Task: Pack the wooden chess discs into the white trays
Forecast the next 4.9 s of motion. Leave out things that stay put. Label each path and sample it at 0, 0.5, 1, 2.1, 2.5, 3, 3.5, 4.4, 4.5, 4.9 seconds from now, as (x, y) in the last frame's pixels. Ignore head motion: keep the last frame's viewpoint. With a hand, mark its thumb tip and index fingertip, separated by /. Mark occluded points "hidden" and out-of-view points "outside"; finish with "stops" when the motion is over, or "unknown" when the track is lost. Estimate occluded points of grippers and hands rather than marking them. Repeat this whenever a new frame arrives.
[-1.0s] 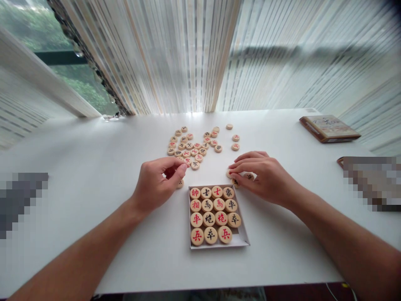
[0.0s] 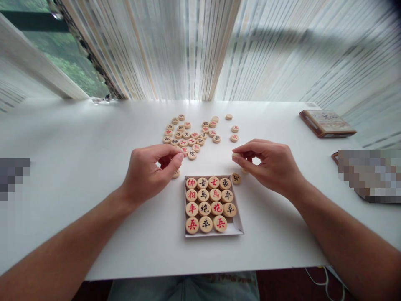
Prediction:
wooden chess disc with red 兵 character: (236, 156) (232, 159) (217, 172) (201, 167) (201, 170) (200, 167) (201, 167) (201, 165) (201, 164) (205, 171)
left hand: (183, 155)/(185, 159) (184, 157)/(186, 162) (210, 178)/(206, 172) (200, 170)/(204, 168) (207, 178)/(209, 164) (203, 171)/(206, 156) (208, 183)/(206, 157) (204, 171)/(203, 154) (204, 172)/(204, 155) (209, 179)/(209, 161)
right hand: (234, 156)/(232, 155) (227, 163)/(231, 157) (216, 178)/(216, 169) (200, 171)/(197, 162) (200, 175)/(198, 167) (202, 170)/(199, 158) (197, 182)/(198, 161) (201, 174)/(200, 155) (200, 177)/(198, 156) (196, 187)/(203, 169)

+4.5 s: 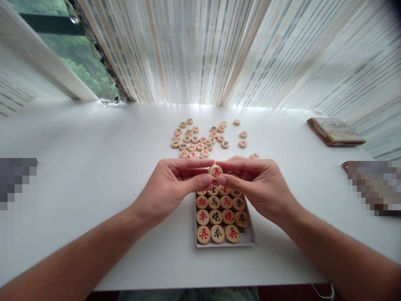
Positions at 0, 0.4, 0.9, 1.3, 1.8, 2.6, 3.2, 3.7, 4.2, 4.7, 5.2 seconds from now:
wooden chess disc with red 兵 character: (216, 172) (219, 180) (218, 180) (217, 175) (217, 174) (215, 172) (216, 176) (218, 179) (218, 181) (219, 184) (220, 184)
left hand: (220, 181)/(219, 163) (226, 188)/(224, 169) (228, 197)/(226, 174) (225, 187)/(220, 172) (215, 183)/(218, 170) (223, 189)/(217, 165) (221, 192)/(218, 164) (223, 192)/(225, 172) (226, 195)/(229, 172) (225, 194)/(227, 173) (223, 201)/(232, 177)
right hand: (216, 186)/(213, 164) (213, 196)/(217, 177) (214, 191)/(219, 182) (213, 194)/(218, 177) (218, 181)/(219, 172) (213, 194)/(213, 167) (213, 181)/(210, 187) (210, 203)/(211, 186) (219, 179)/(218, 192) (213, 200)/(217, 192) (211, 197)/(218, 195)

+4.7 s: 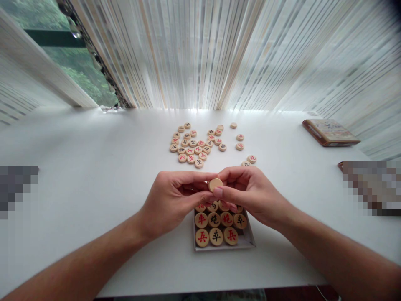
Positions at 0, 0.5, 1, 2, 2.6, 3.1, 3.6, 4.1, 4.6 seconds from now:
wooden chess disc with red 兵 character: (216, 186) (217, 186) (214, 183) (221, 192) (250, 233) (245, 235) stops
left hand: (222, 195)/(223, 175) (220, 203)/(228, 179) (216, 186)/(220, 173) (210, 192)/(215, 190) (206, 188)/(216, 188) (206, 188)/(216, 189) (207, 188)/(216, 189) (194, 171)/(204, 172) (189, 165)/(197, 164)
right hand: (209, 202)/(215, 194) (208, 199)/(215, 197) (212, 191)/(205, 185) (223, 204)/(216, 198) (256, 243)/(248, 237) (253, 244)/(246, 237) (258, 249)/(245, 246) (275, 194)/(268, 196) (258, 169)/(252, 169)

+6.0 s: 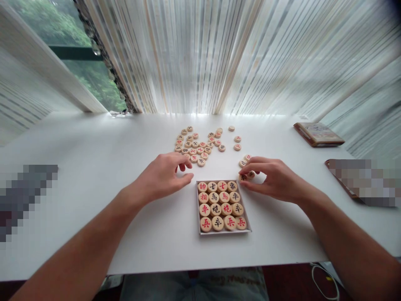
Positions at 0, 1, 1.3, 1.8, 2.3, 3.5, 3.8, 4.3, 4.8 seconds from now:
wooden chess disc with black 卒 character: hidden (211, 179) (214, 176) (222, 180) (224, 182) (227, 184) (226, 187) (223, 182) (228, 188)
left hand: (191, 175)/(191, 172) (215, 186)/(219, 176) (215, 180)/(214, 173) (223, 185)/(225, 179) (225, 185)/(229, 178) (227, 190)/(234, 175) (226, 194)/(239, 176) (224, 189)/(227, 173) (224, 193)/(239, 181)
right hand: (242, 181)/(241, 179) (211, 181)/(209, 169) (212, 185)/(213, 173) (223, 190)/(223, 176) (223, 188)/(224, 178) (222, 194)/(222, 181) (221, 186)/(220, 187) (224, 193)/(217, 178) (222, 201)/(227, 192)

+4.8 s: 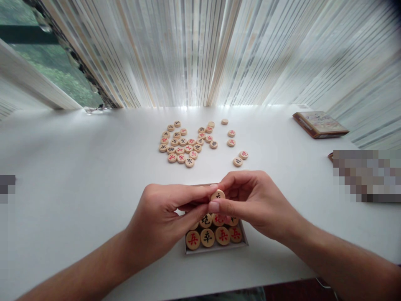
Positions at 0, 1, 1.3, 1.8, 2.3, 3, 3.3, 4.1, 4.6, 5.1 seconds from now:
wooden chess disc with black 卒 character: (217, 197) (216, 198) (215, 193) (212, 190) (210, 188) (210, 187) (211, 185) (215, 198) (215, 195) (218, 197)
left hand: (212, 206)/(229, 191) (213, 205)/(225, 187) (211, 199)/(225, 186) (211, 199)/(214, 182) (213, 202)/(215, 178) (213, 191)/(217, 181) (212, 196)/(213, 176) (216, 205)/(229, 190) (217, 196)/(226, 186) (218, 207)/(228, 186)
right hand: (207, 220)/(215, 203) (213, 230)/(213, 200) (211, 219)/(209, 196) (211, 213)/(212, 182) (212, 203)/(208, 180) (211, 205)/(207, 177) (210, 201)/(205, 185) (211, 203)/(218, 207) (212, 205)/(213, 199) (209, 213)/(217, 202)

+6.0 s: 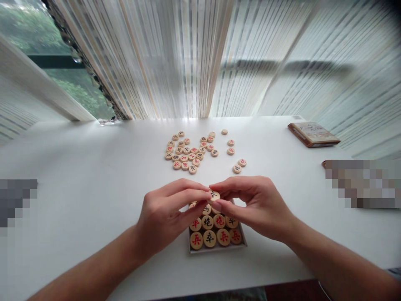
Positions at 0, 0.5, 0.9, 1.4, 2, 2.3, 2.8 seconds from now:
wooden chess disc with black 卒 character: (214, 196) (216, 203) (232, 209) (241, 230) (238, 237) stops
left hand: (206, 201)/(213, 202) (204, 205)/(212, 204) (198, 192)/(208, 189) stops
right hand: (209, 215)/(205, 193) (214, 211)/(210, 203) (232, 218)/(229, 209) (244, 240)/(240, 231) (245, 245)/(238, 235) (243, 242)/(240, 240) (246, 236)/(242, 226)

